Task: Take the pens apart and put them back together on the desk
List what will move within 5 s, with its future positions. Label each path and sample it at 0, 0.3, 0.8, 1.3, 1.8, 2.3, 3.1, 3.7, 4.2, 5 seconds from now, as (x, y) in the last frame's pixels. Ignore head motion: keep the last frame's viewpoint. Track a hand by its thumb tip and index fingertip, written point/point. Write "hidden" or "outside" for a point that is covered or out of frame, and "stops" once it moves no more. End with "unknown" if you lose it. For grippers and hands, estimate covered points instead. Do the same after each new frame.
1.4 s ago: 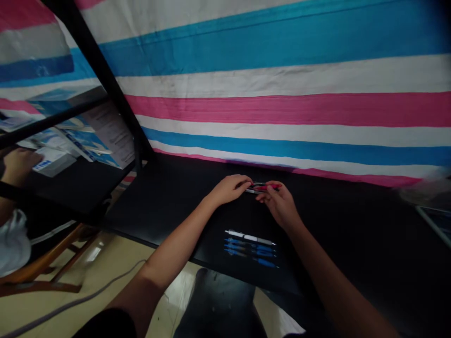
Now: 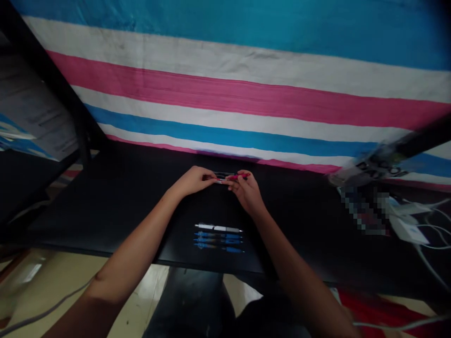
pink pen: (235, 177) (234, 177) (232, 177) (232, 176) (230, 177) (229, 178) (229, 176) (226, 177) (225, 176) (224, 173)
left hand: (215, 181)/(217, 182) (214, 180)/(216, 181) (215, 181)/(216, 181) (215, 180)/(216, 182) (216, 181)/(215, 182) (216, 181)/(215, 182) (214, 181)/(215, 179) (216, 178)/(215, 175) (212, 171)/(214, 170) (212, 170)/(214, 167)
right hand: (236, 175)/(238, 174) (237, 174)/(239, 174) (235, 175)/(238, 175) (235, 175)/(236, 175) (233, 176)/(235, 176) (234, 175)/(235, 175) (239, 173)/(240, 173) (228, 180)/(231, 178) (229, 180)/(232, 178) (231, 177)/(232, 178)

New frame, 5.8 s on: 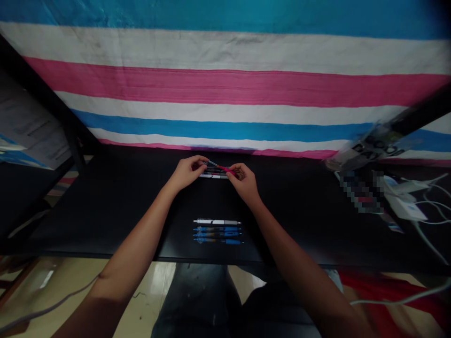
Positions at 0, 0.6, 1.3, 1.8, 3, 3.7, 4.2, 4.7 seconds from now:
left hand: (206, 166)/(209, 162) (206, 166)/(210, 162) (206, 166)/(210, 161) (205, 166)/(210, 162) (212, 176)/(218, 173) (214, 175)/(219, 173) (212, 174)/(217, 172) (211, 175)/(215, 172)

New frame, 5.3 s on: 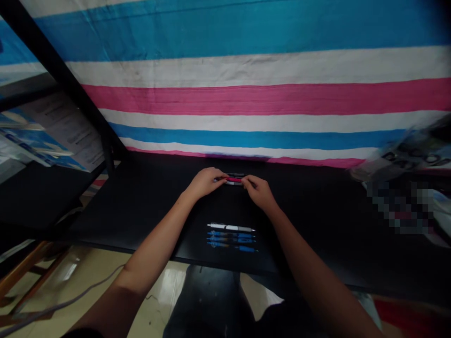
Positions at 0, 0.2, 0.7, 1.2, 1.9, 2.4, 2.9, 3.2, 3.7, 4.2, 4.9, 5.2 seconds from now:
pink pen: (233, 179) (234, 179) (236, 174) (226, 172) (223, 168) (226, 170) (226, 170) (225, 171) (227, 171) (227, 171) (234, 176) (232, 186)
left hand: (227, 181)/(230, 178) (227, 180)/(231, 178) (226, 165)/(226, 168) (203, 155)/(216, 171) (195, 157)/(212, 166) (199, 158)/(214, 168) (201, 156)/(215, 168) (203, 157)/(215, 169) (204, 156)/(217, 169) (209, 156)/(217, 170) (222, 181)/(217, 177) (221, 186)/(216, 184)
right hand: (243, 180)/(242, 186) (243, 179)/(242, 185) (248, 173)/(247, 184) (243, 176)/(241, 181) (246, 173)/(241, 177) (246, 173)/(239, 174) (240, 178)/(236, 177) (238, 179)/(236, 177) (240, 178)/(238, 178) (240, 178)/(238, 177) (246, 181)/(245, 176) (246, 190)/(245, 188)

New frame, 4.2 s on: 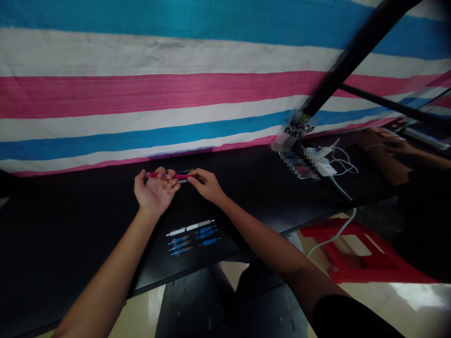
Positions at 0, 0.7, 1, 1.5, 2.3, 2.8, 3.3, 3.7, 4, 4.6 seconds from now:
pink pen: (172, 176) (182, 178) (182, 189) (180, 187) stops
white pen (main barrel): (191, 227) (191, 227) (191, 227) (191, 227) (191, 227) (191, 228) (192, 207) (184, 183) (180, 182) (178, 185)
left hand: (144, 165)/(158, 179) (170, 186)/(165, 184) (171, 192)/(166, 192) (169, 190)/(168, 191) (170, 189)/(170, 188) (201, 228)/(199, 222) (191, 210)/(189, 208) (184, 185)/(185, 187) stops
right hand: (188, 178)/(186, 178) (196, 179)/(193, 174) (198, 188)/(197, 186) (199, 186)/(198, 186) (197, 184)/(197, 183) (199, 177)/(197, 178) (198, 175)/(198, 179) (190, 177)/(195, 189) (188, 182)/(188, 181) (188, 178)/(191, 186)

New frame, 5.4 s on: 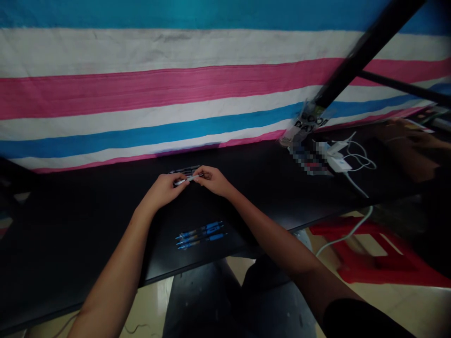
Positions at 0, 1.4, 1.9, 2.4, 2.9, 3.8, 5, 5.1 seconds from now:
white pen tip section: hidden (209, 167) (203, 174) (213, 164) (220, 161) stops
right hand: (193, 179)/(194, 178) (210, 158)/(210, 161) (193, 178)/(193, 177) (203, 166)/(201, 166) (212, 161)/(211, 160) (208, 164)/(211, 164) (207, 159)/(209, 163) (208, 159)/(209, 163)

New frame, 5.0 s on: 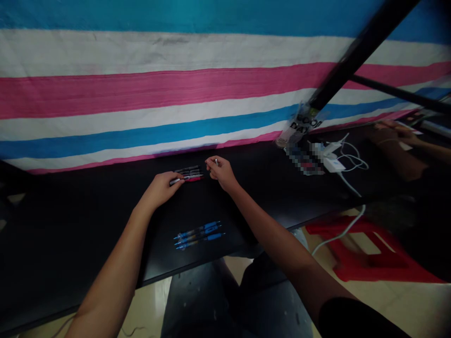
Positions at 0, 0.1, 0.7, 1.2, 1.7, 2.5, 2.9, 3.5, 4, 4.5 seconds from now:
white pen tip section: (216, 162) (216, 162) (214, 162) (213, 165) (210, 167) (208, 168) stops
right hand: (205, 159)/(207, 163) (206, 159)/(207, 163) (202, 163)/(204, 164) (201, 164)/(202, 168) (198, 167)/(197, 170) (196, 167)/(195, 172) (195, 167)/(199, 175) (193, 170)/(197, 178) (192, 170)/(198, 178) (194, 168)/(195, 173)

